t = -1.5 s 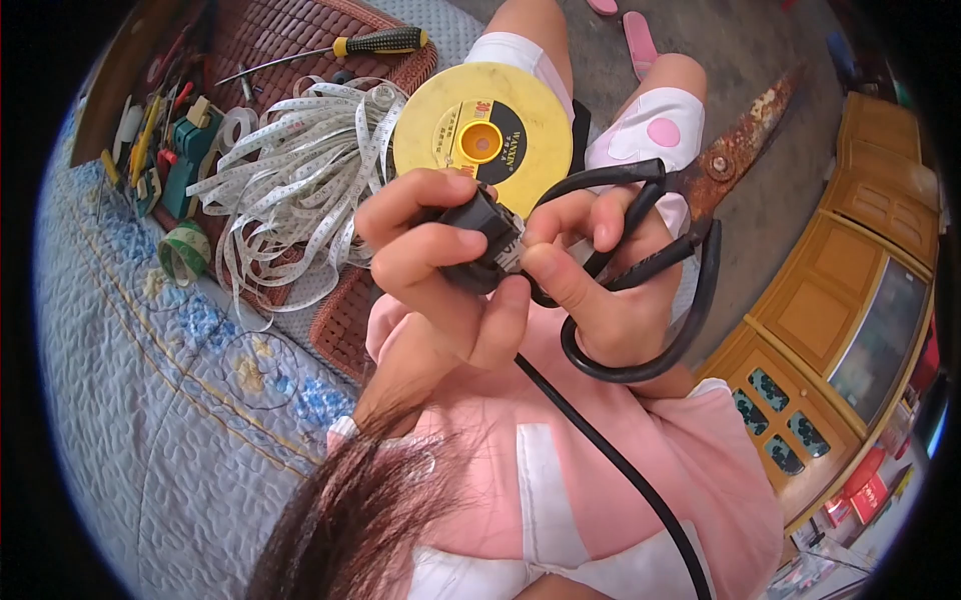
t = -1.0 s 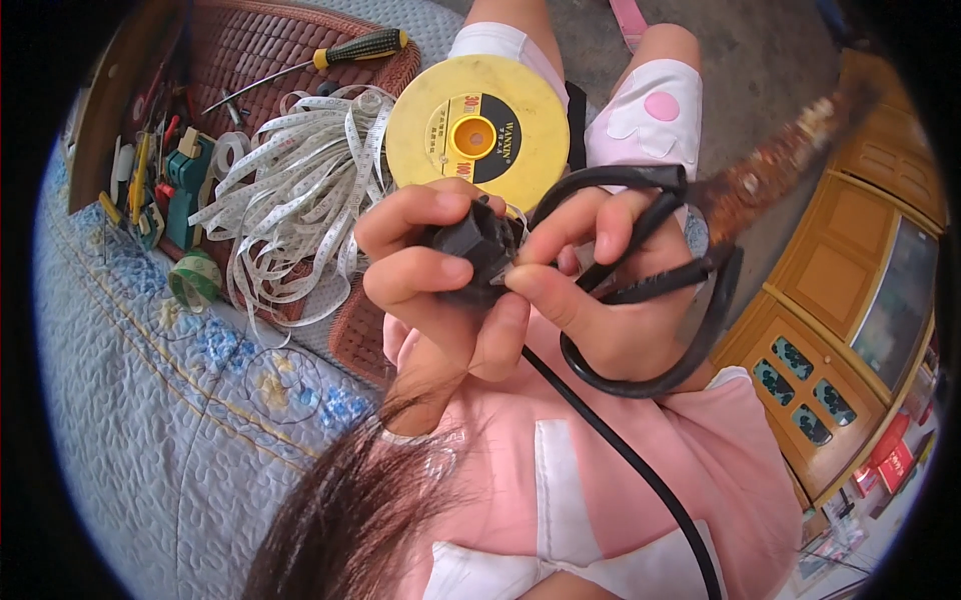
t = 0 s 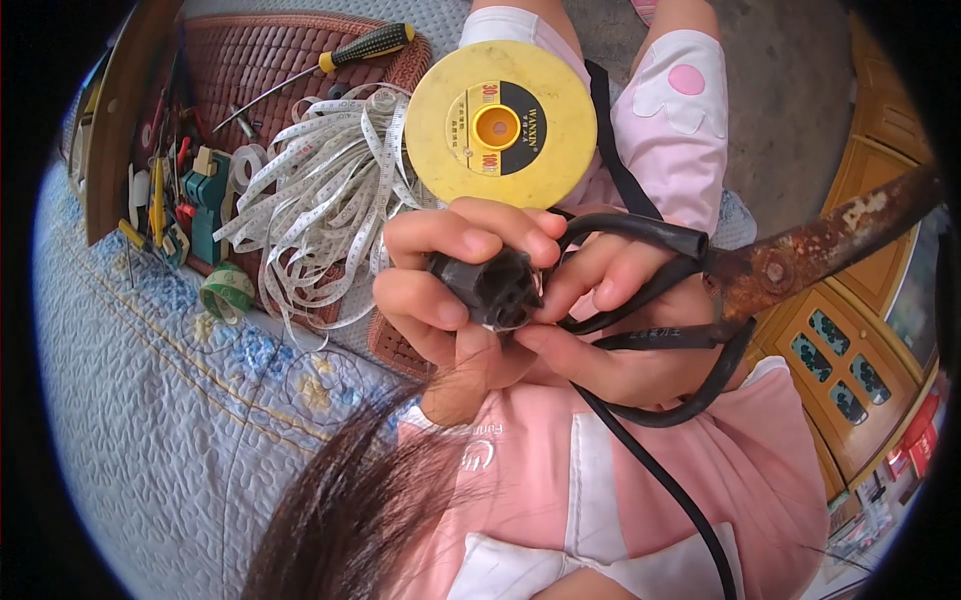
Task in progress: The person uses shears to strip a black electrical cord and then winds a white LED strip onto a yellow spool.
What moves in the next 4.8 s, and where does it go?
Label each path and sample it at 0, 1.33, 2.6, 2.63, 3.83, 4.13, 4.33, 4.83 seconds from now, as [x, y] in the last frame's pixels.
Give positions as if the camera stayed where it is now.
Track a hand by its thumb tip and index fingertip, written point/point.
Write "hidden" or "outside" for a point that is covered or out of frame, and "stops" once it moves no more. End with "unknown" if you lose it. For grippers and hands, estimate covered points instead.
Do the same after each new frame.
black plastic reel hub: [490, 286] [494, 253] [505, 294] [505, 295] [489, 336] [500, 359] [503, 353] [501, 345]
rusty shears with black handles: [736, 279] [712, 260] [738, 278] [739, 278] [714, 338] [717, 343] [723, 341] [728, 337]
white measuring tape strip: [538, 292] [531, 288] [562, 315] [562, 315] [527, 312] [536, 335] [542, 328] [537, 321]
left hand: [483, 353]/[435, 314] [514, 294]/[464, 281] [538, 336]/[496, 333] [536, 335]/[496, 333] [525, 358]/[479, 379] [554, 405]/[484, 416] [559, 390]/[485, 405] [546, 378]/[493, 393]
right hand: [532, 344]/[597, 294] [525, 313]/[579, 274] [544, 338]/[600, 293] [544, 338]/[601, 293] [757, 446]/[760, 335] [749, 450]/[772, 330] [744, 442]/[772, 324] [749, 438]/[786, 323]

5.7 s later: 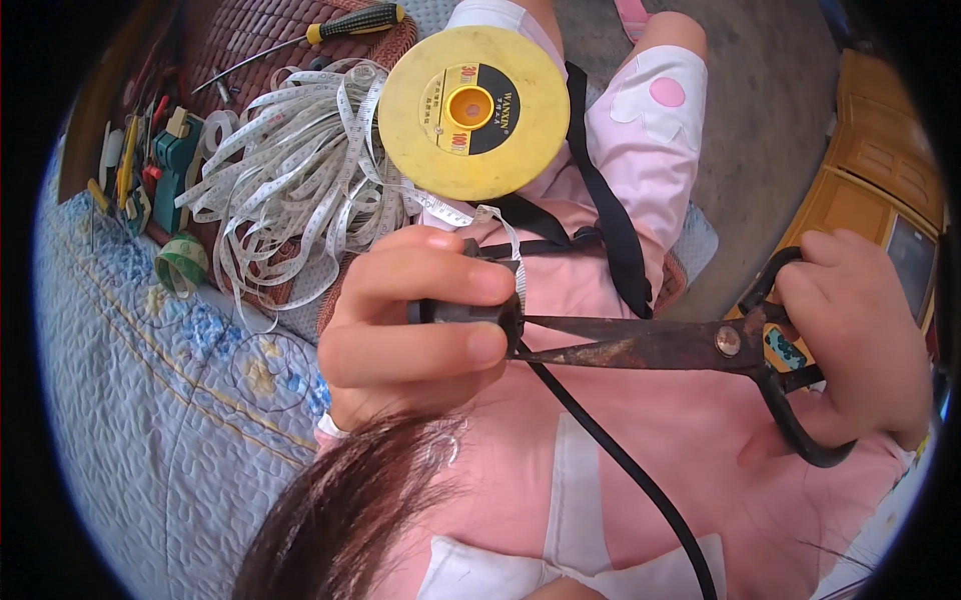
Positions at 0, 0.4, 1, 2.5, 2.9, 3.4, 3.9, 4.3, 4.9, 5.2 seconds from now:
black plastic reel hub: [480, 312] [484, 324] [491, 315] [456, 311] [458, 298] [468, 308] [475, 247] [506, 238] [516, 222] [535, 224]
rusty shears with black handles: [727, 345] [730, 363] [737, 340] [743, 358] [741, 349] [748, 352] [775, 144] [669, 130] [619, 124] [656, 146]
white measuring tape strip: [520, 274] [524, 267] hidden [505, 317] [508, 310] [520, 305] [519, 239] [546, 225] [549, 217] [569, 222]
left hand: [519, 335]/[494, 363] [503, 347]/[493, 350] [496, 376]/[457, 325] [501, 347]/[420, 344] [520, 373]/[428, 312] [531, 373]/[410, 334] [533, 265]/[434, 231] [538, 238]/[474, 230] [531, 227]/[498, 192] [558, 248]/[526, 201]
right hand: [753, 458]/[808, 334] [785, 449]/[840, 323] [781, 430]/[827, 305] [772, 473]/[846, 342] [769, 464]/[841, 332] [767, 443]/[831, 328] [661, 220]/[661, 196] [553, 239]/[547, 204] [558, 225]/[564, 206] [573, 230]/[578, 211]

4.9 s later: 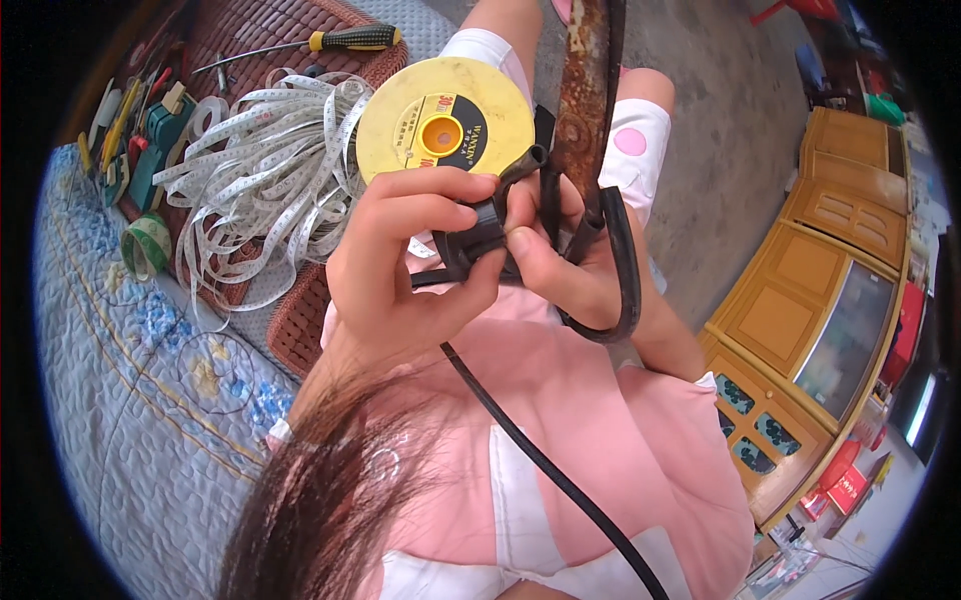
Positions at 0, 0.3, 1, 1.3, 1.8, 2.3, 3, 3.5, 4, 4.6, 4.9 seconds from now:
black plastic reel hub: [475, 237] [492, 241] [525, 257] [521, 252] [518, 252] [524, 262] [535, 282] [531, 284] [536, 291] [533, 285] [520, 273]
rusty shears with black handles: [577, 157] [608, 180] [663, 225] [663, 215] [641, 232] [643, 256] [666, 292] [653, 289] [636, 309] [651, 313] [652, 265]
white measuring tape strip: [505, 235] [522, 244] [556, 262] [553, 256] [544, 259] [549, 270] [557, 295] [554, 298] [561, 296] [560, 291] [550, 281]
left hand: [487, 246]/[463, 205] [510, 267]/[486, 218] [544, 283]/[524, 222] [547, 293]/[522, 217] [549, 306]/[512, 214] [556, 306]/[519, 225] [549, 342]/[539, 249] [535, 330]/[536, 253] [530, 325]/[544, 274] [544, 328]/[544, 261] [536, 310]/[524, 240]
right hand: [513, 244]/[519, 228] [526, 252]/[531, 234] [562, 270]/[557, 228] [561, 263]/[567, 240] [552, 256]/[560, 228] [557, 271]/[567, 244] [566, 305]/[573, 266] [551, 294]/[568, 272] [561, 293]/[573, 277] [556, 285]/[572, 281] [563, 275]/[568, 266]

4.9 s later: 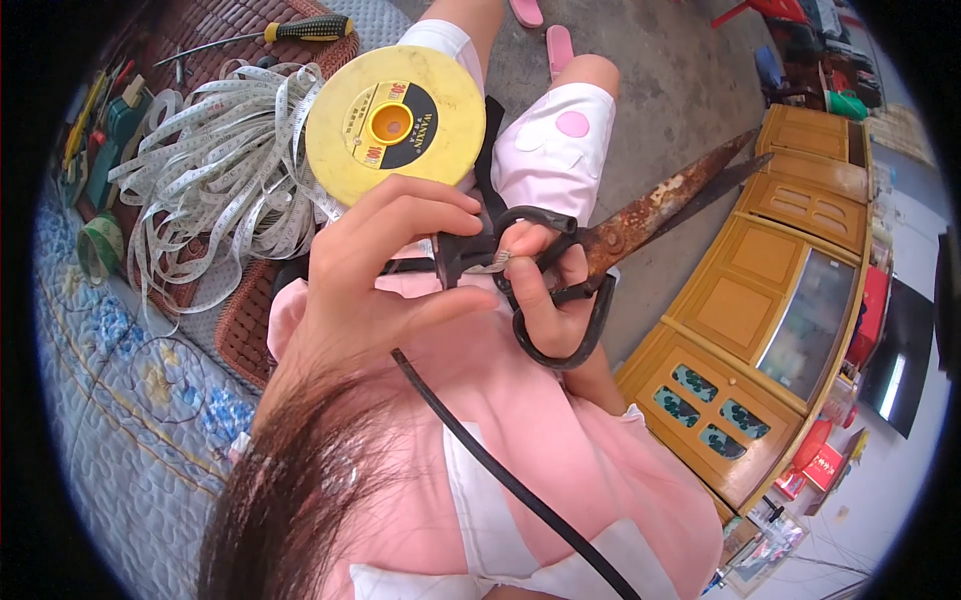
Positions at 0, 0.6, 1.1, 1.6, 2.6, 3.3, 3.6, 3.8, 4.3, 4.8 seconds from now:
black plastic reel hub: [463, 253] [466, 253] [445, 238] [435, 235] [445, 253] [454, 260] [448, 254] [448, 251] [453, 252] [449, 243]
rusty shears with black handles: [604, 244] [602, 271] [574, 200] [565, 208] [592, 250] [578, 249] [561, 220] [563, 196] [560, 204] [565, 229]
white measuring tape strip: [495, 262] [496, 265] [485, 261] [472, 260] [477, 277] [483, 278] [476, 273] [477, 270] [473, 271] [468, 255]
left hand: [481, 293]/[465, 218] [489, 305]/[474, 215] [468, 307]/[462, 206] [443, 342]/[421, 196] [470, 337]/[446, 213] [470, 333]/[462, 225] [472, 322]/[456, 222] [472, 311]/[453, 213] [476, 309]/[456, 218] [471, 303]/[454, 203]
right hand: [509, 259]/[514, 248] [500, 258]/[514, 247] [509, 246]/[510, 230] [489, 252]/[490, 229] [480, 262]/[498, 230] [486, 268]/[497, 250] [487, 259]/[492, 242] [491, 246]/[493, 228] [493, 263]/[495, 247] [482, 270]/[494, 239]

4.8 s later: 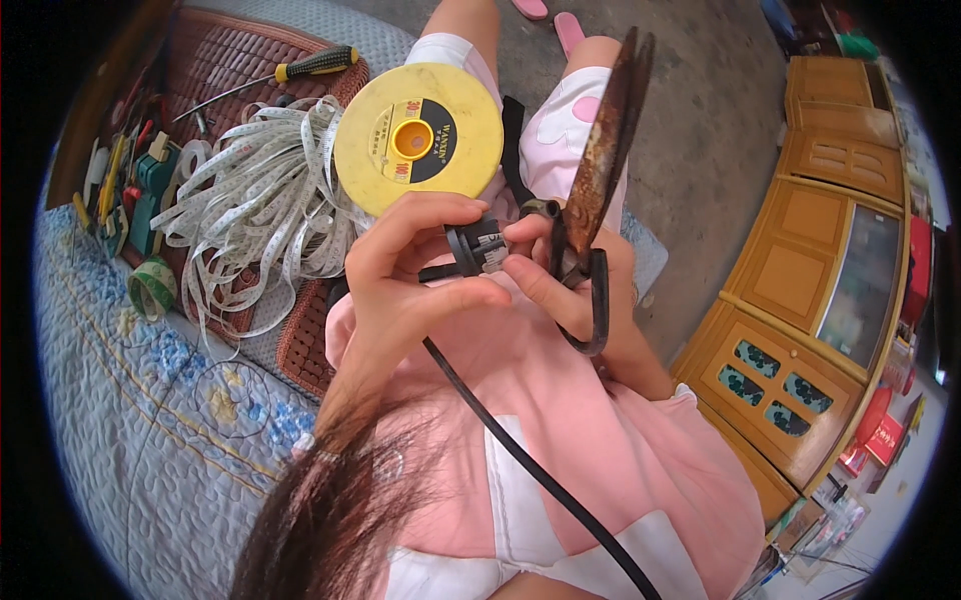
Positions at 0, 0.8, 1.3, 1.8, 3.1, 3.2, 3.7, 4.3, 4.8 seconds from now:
black plastic reel hub: [475, 246] [262, 267] [265, 218] [330, 206] [381, 217] [389, 214] [396, 219] [381, 210] [363, 222]
rusty shears with black handles: [583, 217] [226, 193] [233, 186] stops
white measuring tape strip: [494, 255] [304, 271] [299, 195] [385, 170] [419, 215] [430, 215] [429, 204] [416, 203] [394, 203]
left hand: [502, 300]/[474, 208] [302, 262]/[239, 250] [311, 208]/[231, 209] [387, 220]/[312, 172] [455, 296]/[353, 183] [456, 284]/[361, 183] [452, 275]/[366, 178] [440, 261]/[348, 186] [433, 266]/[320, 211]
right hand: [511, 268]/[517, 236] [247, 197]/[246, 170] [314, 203]/[289, 179] [372, 188]/[376, 177] [443, 226]/[454, 187] [445, 225]/[444, 185] [455, 226]/[447, 195] [429, 217]/[425, 185] [413, 221]/[415, 191]

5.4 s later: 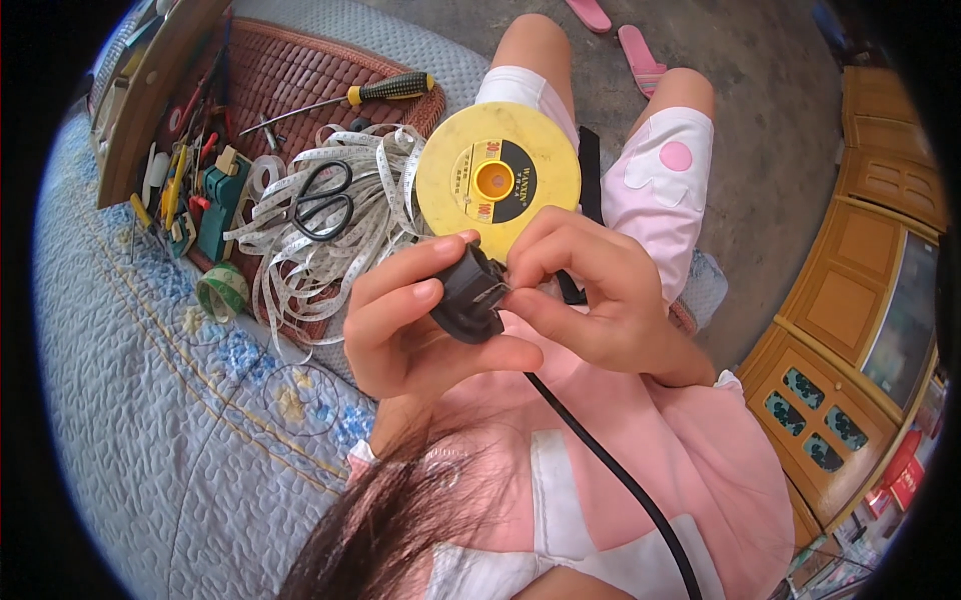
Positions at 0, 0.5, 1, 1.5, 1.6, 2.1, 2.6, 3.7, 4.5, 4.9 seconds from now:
black plastic reel hub: [468, 294] [478, 299] [495, 299] [520, 292] [520, 291] [529, 293] [524, 294] [505, 284] [492, 265] [476, 263]
white measuring tape strip: [502, 280] [516, 288] [525, 285] [549, 297] [549, 297] [557, 298] [546, 290] [528, 296] [511, 274] [510, 291]
left hand: [542, 367]/[418, 281] [538, 401]/[435, 282] [540, 375]/[466, 282] [562, 360]/[501, 260] [566, 360]/[500, 256] [572, 347]/[510, 261] [565, 344]/[506, 257] [550, 334]/[499, 258] [531, 288]/[487, 223] [506, 274]/[476, 224]
right hand: [512, 305]/[523, 282] [520, 311]/[534, 290] [548, 296]/[549, 279] [563, 291]/[575, 273] [558, 288]/[571, 267] [562, 282]/[566, 267] [562, 273]/[558, 256] [548, 275]/[547, 264] [509, 250]/[515, 241] [496, 247]/[499, 236]

